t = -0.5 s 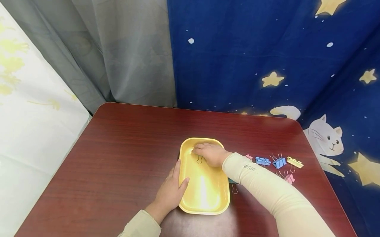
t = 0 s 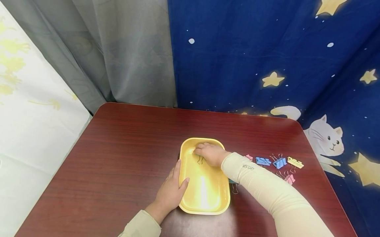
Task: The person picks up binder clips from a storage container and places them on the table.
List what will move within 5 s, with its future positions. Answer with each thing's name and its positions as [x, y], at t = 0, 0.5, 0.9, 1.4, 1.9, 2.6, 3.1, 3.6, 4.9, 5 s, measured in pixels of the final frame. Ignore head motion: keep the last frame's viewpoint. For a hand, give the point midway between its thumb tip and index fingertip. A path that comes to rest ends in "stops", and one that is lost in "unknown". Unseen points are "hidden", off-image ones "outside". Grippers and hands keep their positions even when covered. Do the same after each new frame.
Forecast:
teal binder clip: [201, 156] [202, 157] [201, 157] [200, 156] [202, 152] [209, 148] [218, 148] [231, 145] [268, 149] [271, 149]
right hand: [195, 155] [196, 156] [197, 156] [197, 156] [198, 152] [205, 148] [213, 147] [226, 146] [263, 149] [266, 149]

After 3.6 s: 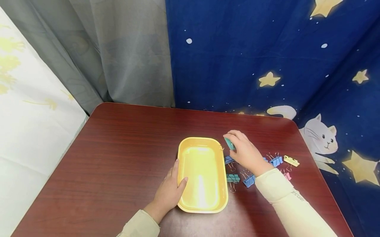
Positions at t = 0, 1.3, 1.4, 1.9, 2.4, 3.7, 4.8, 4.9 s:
teal binder clip: [229, 144] [265, 147] [267, 148] [277, 153] [286, 160] [299, 172] stops
right hand: [224, 145] [260, 147] [262, 148] [273, 152] [282, 160] [296, 172] [294, 176] [294, 177]

